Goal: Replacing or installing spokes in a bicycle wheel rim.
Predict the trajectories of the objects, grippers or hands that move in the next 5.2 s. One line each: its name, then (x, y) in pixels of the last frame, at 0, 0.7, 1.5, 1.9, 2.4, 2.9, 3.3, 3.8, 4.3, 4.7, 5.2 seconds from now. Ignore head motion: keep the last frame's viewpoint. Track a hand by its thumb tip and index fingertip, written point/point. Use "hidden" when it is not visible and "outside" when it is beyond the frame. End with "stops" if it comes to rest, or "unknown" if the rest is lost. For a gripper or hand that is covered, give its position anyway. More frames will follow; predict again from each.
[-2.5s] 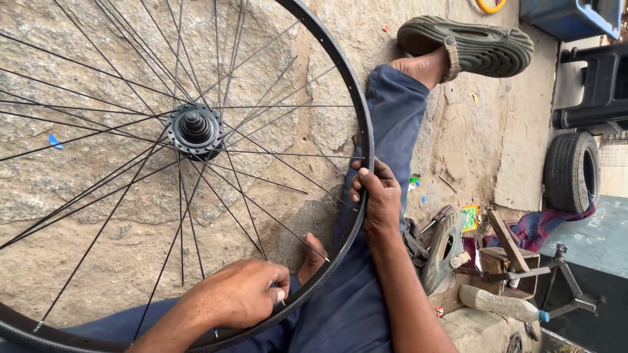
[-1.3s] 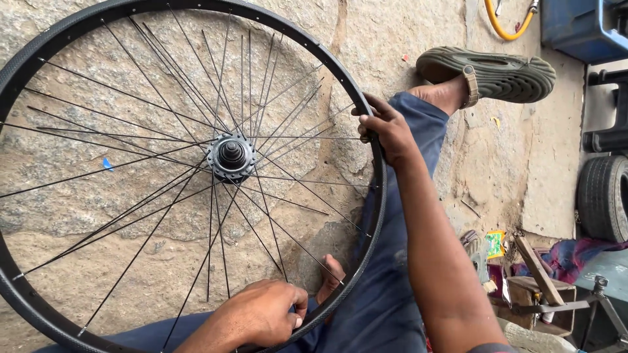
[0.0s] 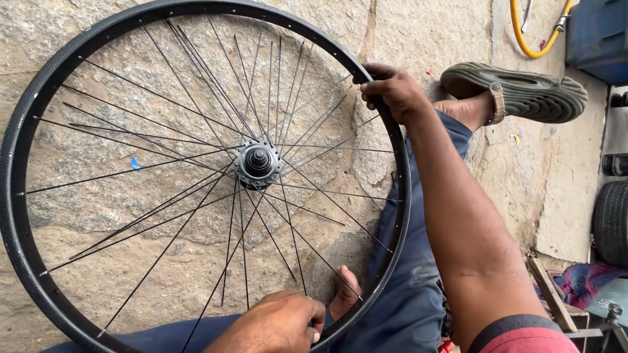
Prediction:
black spoked bicycle wheel: (250, 169) (255, 169) (253, 166) (251, 168) (283, 243) outside (310, 276) (308, 224) (293, 207) (303, 210) (302, 253)
left hand: (310, 340)/(310, 337) (313, 343)/(310, 339) (323, 343)/(307, 343) (308, 343)/(310, 333) outside outside outside outside outside outside outside
right hand: (363, 86)/(358, 67) (321, 44)/(322, 34) (343, 66)/(350, 45) (390, 293)/(387, 266) outside outside (282, 212)/(291, 170) (331, 188)/(323, 176) (318, 238)/(327, 208) (329, 223)/(331, 216) (296, 332)/(296, 352)

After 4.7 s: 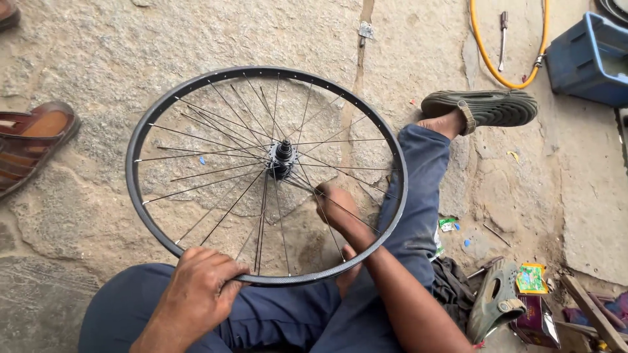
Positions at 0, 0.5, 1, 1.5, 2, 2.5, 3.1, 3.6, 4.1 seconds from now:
black spoked bicycle wheel: (280, 163) (274, 178) (325, 237) (386, 235) (338, 199) (310, 193) (287, 186) (277, 177) (274, 175)
left hand: (240, 282)/(245, 265) (262, 338)/(268, 321) (375, 242)/(376, 235) (467, 224)/(461, 226) (436, 166)/(433, 173) (323, 117)/(322, 124) (275, 152)/(262, 144) (292, 233)/(277, 226) (289, 228)/(286, 226)
right hand: (311, 194)/(315, 193) (277, 244)/(278, 262) (435, 220)/(421, 268) (359, 298)/(385, 247) (349, 286)/(347, 291) (314, 294)/(314, 309) (305, 275)/(315, 290) (323, 283)/(324, 274) (372, 249)/(362, 237)

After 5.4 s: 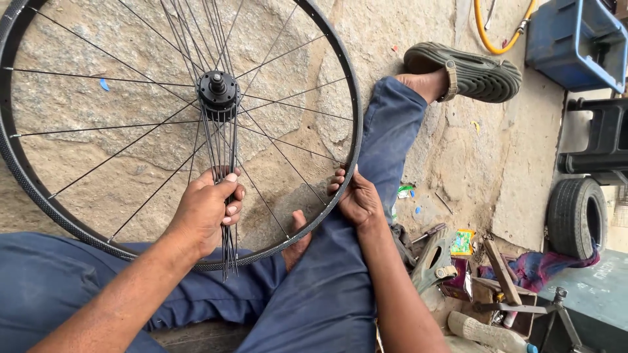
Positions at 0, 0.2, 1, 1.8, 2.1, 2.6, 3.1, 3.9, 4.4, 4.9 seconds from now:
left hand: (234, 176)/(237, 175) (235, 178)/(239, 176) (245, 178)/(249, 179) (244, 178)/(249, 178) (244, 178)/(250, 179) (243, 178)/(249, 181) (247, 182)/(253, 185) (250, 183)/(257, 185) (248, 180)/(256, 182) (243, 172)/(242, 175)
right hand: (355, 166)/(346, 167) (353, 167)/(349, 169) (347, 132)/(355, 119) (362, 123)/(357, 124) (362, 123)/(357, 126) (356, 119)/(355, 115) (349, 101)/(353, 82) (331, 56)/(330, 40) (303, 21)/(304, 5) (302, 60)/(305, 61)

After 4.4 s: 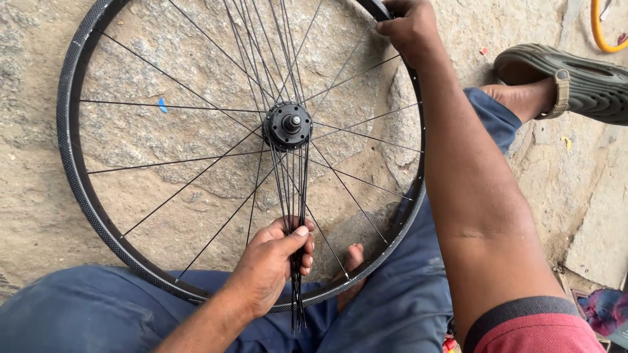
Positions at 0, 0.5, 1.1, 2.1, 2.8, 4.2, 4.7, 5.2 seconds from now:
black spoked bicycle wheel: (283, 129) (282, 132) (287, 153) (290, 138) (288, 143) (288, 136) (289, 150) (294, 131)
left hand: (305, 228)/(312, 230) (300, 220)/(298, 218) (253, 194)/(240, 174) (279, 186)/(281, 175) (258, 190)/(251, 173) (290, 217)/(267, 187) (260, 190)/(226, 150) (323, 246)/(329, 245)
right hand: (377, 26)/(381, 5) (380, 83)/(382, 83) (364, 215)/(369, 208) (319, 229)/(324, 226) (294, 270)/(294, 275) (304, 265)/(319, 234) (297, 297)/(283, 307) (292, 313)/(288, 302)

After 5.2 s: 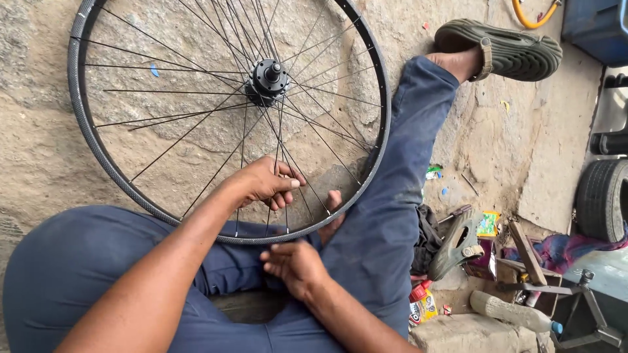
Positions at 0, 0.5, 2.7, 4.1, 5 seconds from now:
black spoked bicycle wheel: (263, 86) (262, 87) (315, 120) (259, 80) (259, 79)
left hand: (296, 184)/(302, 185) (310, 181)/(311, 185) (308, 191)/(304, 195) (335, 197)/(331, 209) (332, 198)/(328, 209)
right hand: (276, 249)/(272, 243) (314, 243)/(312, 222) outside (348, 223)/(357, 221) (344, 218)/(352, 214)

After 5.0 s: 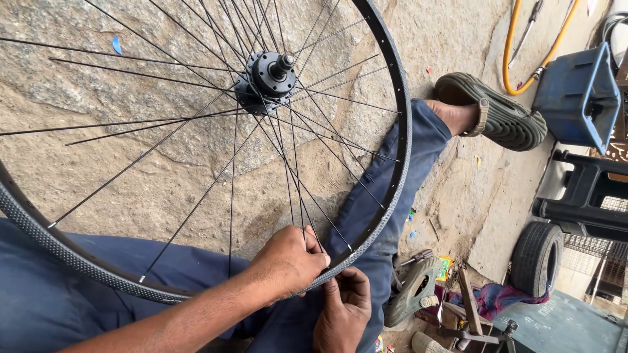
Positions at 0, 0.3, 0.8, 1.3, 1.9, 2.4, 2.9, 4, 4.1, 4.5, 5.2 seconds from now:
black spoked bicycle wheel: (263, 85) (267, 86) (268, 85) (271, 87) (262, 103) (248, 154) (240, 181) (262, 100) (263, 93) (255, 83) (256, 88)
small silver spoke nipple: hidden hidden hidden hidden hidden hidden hidden (313, 316) (319, 296) (311, 277) hidden
right hand: (331, 275)/(341, 271) (331, 274)/(334, 265) (329, 275)/(333, 266) (330, 277)/(334, 265) (402, 340)/(407, 327) outside outside (319, 324)/(317, 310) (319, 309)/(320, 297) (311, 280)/(322, 275) (299, 283)/(304, 275)

